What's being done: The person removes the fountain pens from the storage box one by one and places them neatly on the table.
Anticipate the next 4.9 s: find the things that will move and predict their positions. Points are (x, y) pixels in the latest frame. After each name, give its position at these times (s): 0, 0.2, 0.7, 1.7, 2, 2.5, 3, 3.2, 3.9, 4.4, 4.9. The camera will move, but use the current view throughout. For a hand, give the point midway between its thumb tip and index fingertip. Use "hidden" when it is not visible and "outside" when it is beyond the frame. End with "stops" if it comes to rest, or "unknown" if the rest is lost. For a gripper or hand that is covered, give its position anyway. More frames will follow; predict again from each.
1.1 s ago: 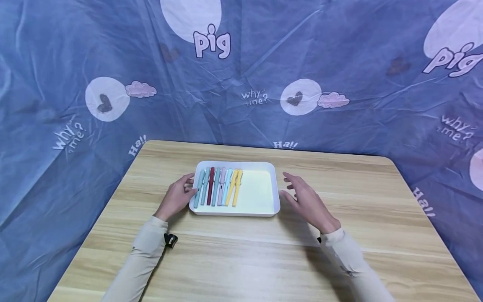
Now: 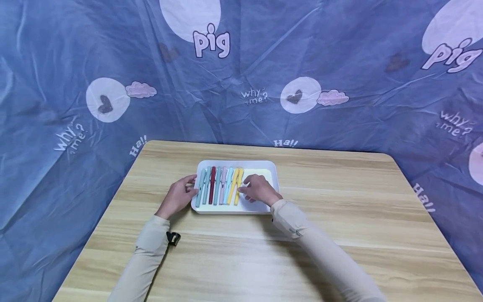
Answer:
yellow fountain pen: (239, 185) (239, 185) (239, 185) (241, 184) (243, 183) (261, 177) (285, 173) (292, 176) (292, 181) stops
right hand: (245, 189) (244, 191) (242, 193) (245, 192) (246, 189) (263, 183) (288, 178) (295, 181) (295, 188) stops

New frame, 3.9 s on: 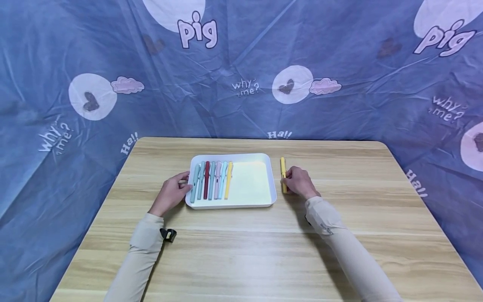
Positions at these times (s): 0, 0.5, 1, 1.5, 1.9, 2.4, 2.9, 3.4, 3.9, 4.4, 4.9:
yellow fountain pen: (284, 174) (283, 173) (283, 173) (275, 171) stops
right hand: (290, 180) (290, 179) (289, 178) (291, 171) (288, 161) (272, 156) (253, 161) (240, 173) (235, 180) (233, 185) (235, 184)

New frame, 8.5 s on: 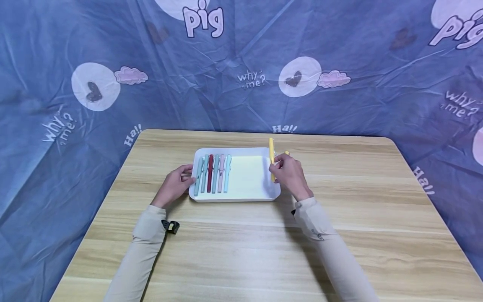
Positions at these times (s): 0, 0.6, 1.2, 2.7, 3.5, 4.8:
yellow fountain pen: (272, 159) (291, 165) (297, 168) (296, 170) (292, 165) (292, 165)
right hand: (279, 164) (299, 171) (305, 174) (306, 174) (306, 165) (275, 156)

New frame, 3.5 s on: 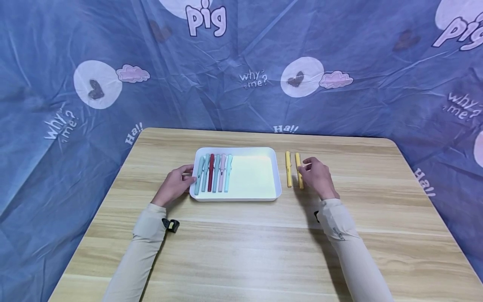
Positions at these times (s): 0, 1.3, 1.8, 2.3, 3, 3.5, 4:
right hand: (307, 165) (276, 156) (256, 164) (243, 172) (234, 176) stops

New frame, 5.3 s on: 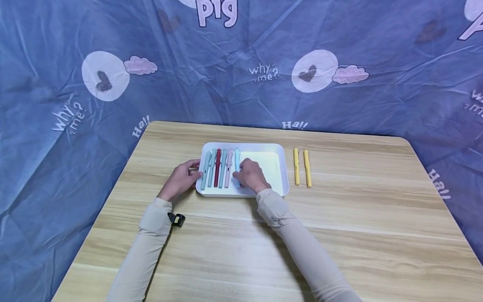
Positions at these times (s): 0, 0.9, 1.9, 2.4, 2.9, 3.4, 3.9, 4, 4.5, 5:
light blue fountain pen: (238, 167) (246, 161) (264, 154) (281, 155) (298, 159) (316, 164) (322, 168) stops
right hand: (242, 174) (251, 165) (269, 157) (284, 158) (302, 162) (321, 168) (328, 172) (328, 173) stops

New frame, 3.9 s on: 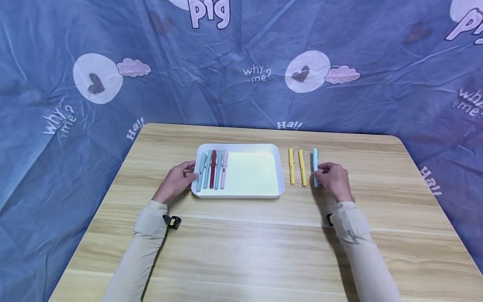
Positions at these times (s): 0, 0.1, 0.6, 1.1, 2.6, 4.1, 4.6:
light blue fountain pen: (315, 167) (315, 167) (315, 168) (314, 167) (312, 177) stops
right hand: (323, 171) (322, 172) (322, 174) (321, 175) (324, 164) (304, 157) (296, 154)

